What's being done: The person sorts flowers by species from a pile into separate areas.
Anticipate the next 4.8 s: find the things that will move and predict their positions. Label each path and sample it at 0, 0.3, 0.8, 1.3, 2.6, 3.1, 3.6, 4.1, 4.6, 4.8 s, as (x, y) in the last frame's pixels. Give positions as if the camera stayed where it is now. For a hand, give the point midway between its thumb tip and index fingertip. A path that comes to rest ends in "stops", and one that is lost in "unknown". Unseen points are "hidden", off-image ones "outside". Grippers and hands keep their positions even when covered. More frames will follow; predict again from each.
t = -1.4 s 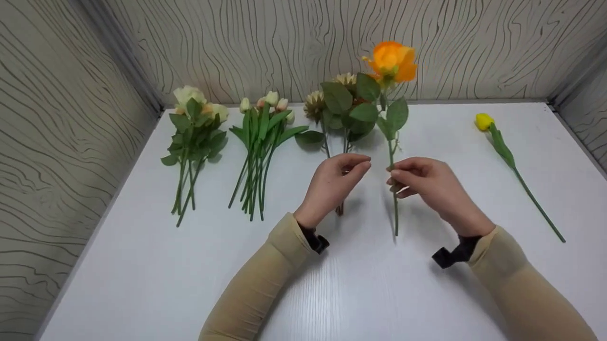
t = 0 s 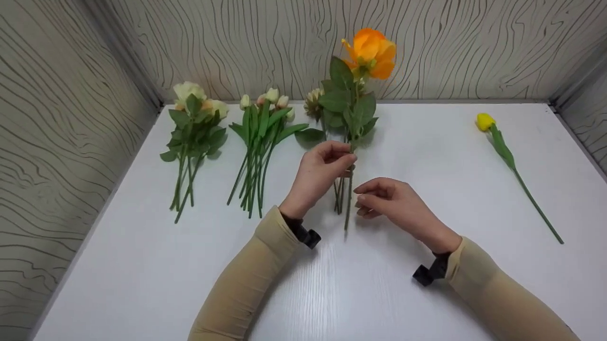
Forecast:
orange rose: (355, 123) (295, 100) (201, 119) (197, 130) (203, 139) (202, 144) stops
yellow tulip: (513, 168) (513, 168) (513, 168) (513, 168) (513, 168) (513, 168) (513, 168) (513, 168) (510, 164) (492, 145)
left hand: (359, 161) (296, 144) (201, 148) (196, 162) (195, 171) (221, 148) (360, 180) (432, 213) (421, 203) (411, 191)
right hand: (364, 205) (367, 202) (367, 202) (367, 203) (367, 204) (386, 192) (494, 179) unknown

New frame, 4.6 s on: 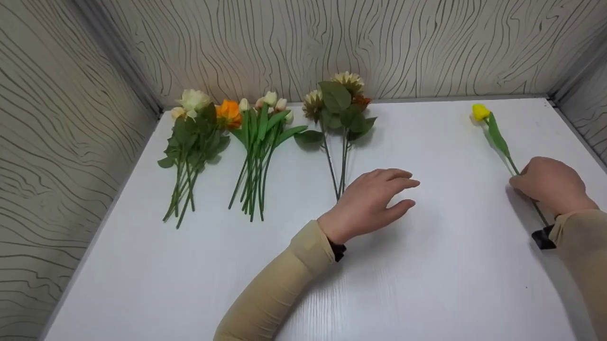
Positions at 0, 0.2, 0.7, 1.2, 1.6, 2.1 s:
yellow tulip: (509, 160) (490, 142) (377, 143) (370, 142) (366, 137) hidden
left hand: (422, 201) (411, 190) (384, 163) (381, 163) (371, 161) unknown
right hand: (527, 193) (499, 177) (394, 186) (377, 196) (376, 194) unknown

